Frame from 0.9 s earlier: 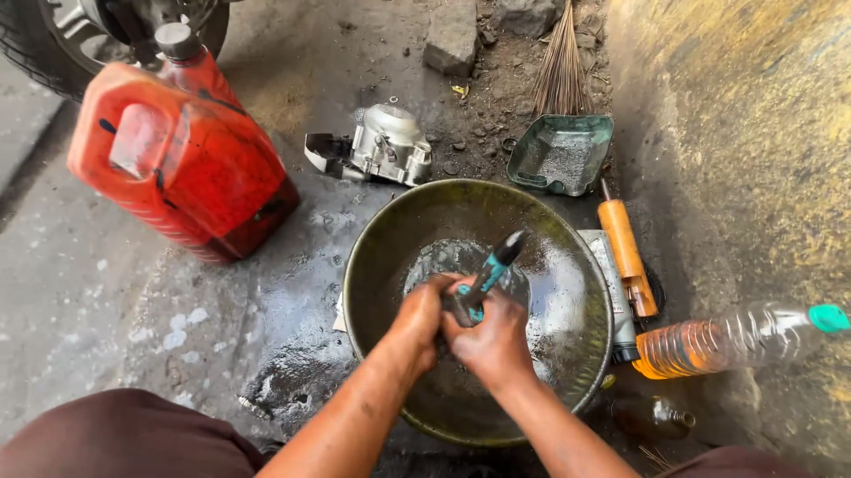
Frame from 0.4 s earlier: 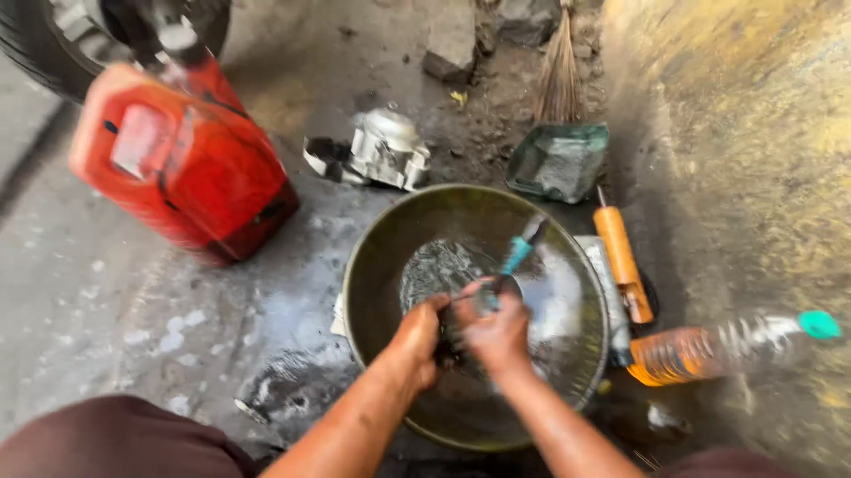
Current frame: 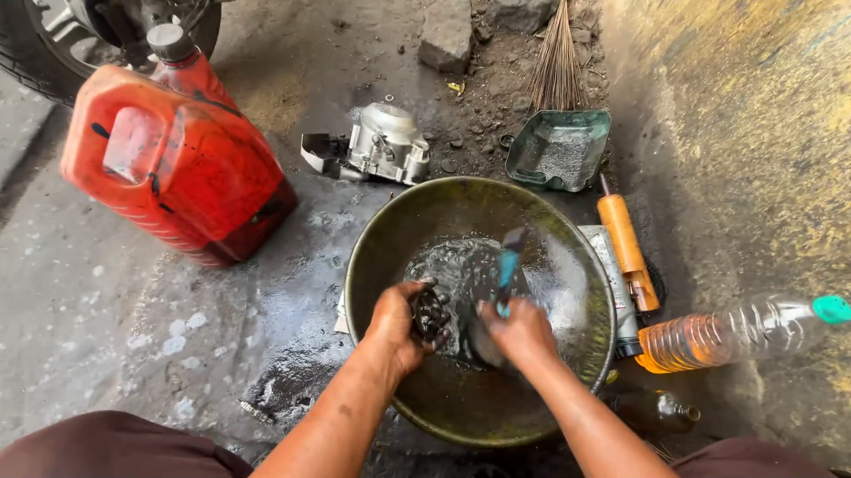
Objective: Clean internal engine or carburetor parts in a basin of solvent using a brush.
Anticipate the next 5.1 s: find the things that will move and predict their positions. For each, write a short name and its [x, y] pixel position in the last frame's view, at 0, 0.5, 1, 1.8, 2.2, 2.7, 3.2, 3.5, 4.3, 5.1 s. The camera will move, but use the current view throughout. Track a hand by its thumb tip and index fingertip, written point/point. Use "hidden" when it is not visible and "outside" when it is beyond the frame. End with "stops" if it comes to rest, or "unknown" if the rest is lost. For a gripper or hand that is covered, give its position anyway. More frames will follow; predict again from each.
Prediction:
teal and black handled brush: [504, 288] [517, 269] [519, 269] [466, 285] [489, 264] [491, 272] [502, 281] [493, 265] [544, 270] [496, 297]
bunch of small dark metal parts: [429, 316] [445, 322] [451, 328] [454, 343] [456, 350] [455, 328] [436, 321] [446, 332] [444, 310] [440, 331]
left hand: [420, 282]/[436, 283] [437, 285]/[458, 293] [428, 292]/[451, 297] [435, 283]/[458, 296] [446, 292]/[466, 306] [439, 277]/[452, 299] [430, 280]/[445, 294] [447, 285]/[464, 305] [428, 274]/[445, 289] [442, 283]/[445, 287]
right hand: [481, 308]/[494, 310] [463, 306]/[466, 284] [469, 289]/[478, 280] [456, 312]/[456, 294] [458, 306]/[464, 293] [456, 307]/[458, 295] [483, 309]/[490, 304] [458, 307]/[462, 294] [498, 292]/[505, 285] [455, 314]/[459, 297]

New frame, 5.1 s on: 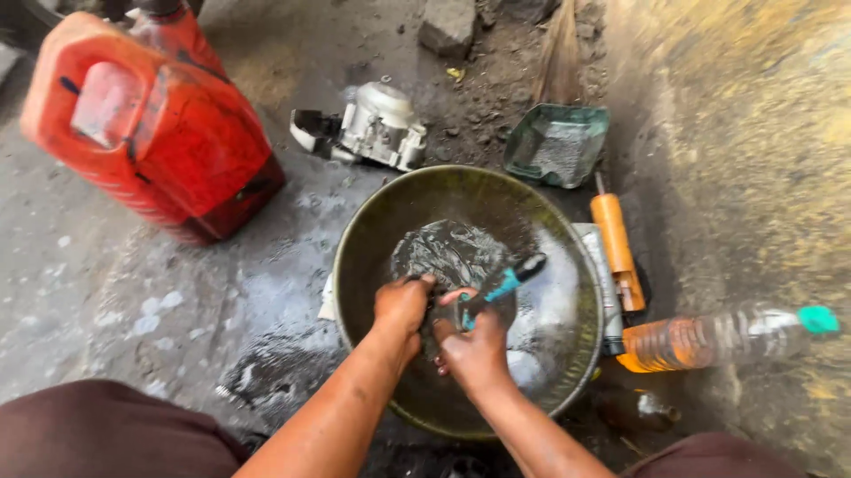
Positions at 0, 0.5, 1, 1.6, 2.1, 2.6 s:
teal and black handled brush: [492, 295] [509, 292] [492, 284] [493, 292] [485, 288] [446, 360]
bunch of small dark metal parts: [431, 325] [434, 314] [433, 318] [433, 323] [428, 320] [428, 297]
left hand: [436, 276]/[438, 280] [441, 274]/[447, 283] [441, 283]/[459, 293] [425, 263]/[446, 282] [417, 270]/[441, 282] [424, 265]/[416, 262]
right hand: [448, 310]/[453, 293] [497, 287]/[506, 277] [456, 311]/[459, 288] [463, 316]/[465, 291] [456, 291]/[460, 277] [510, 335]/[505, 296]

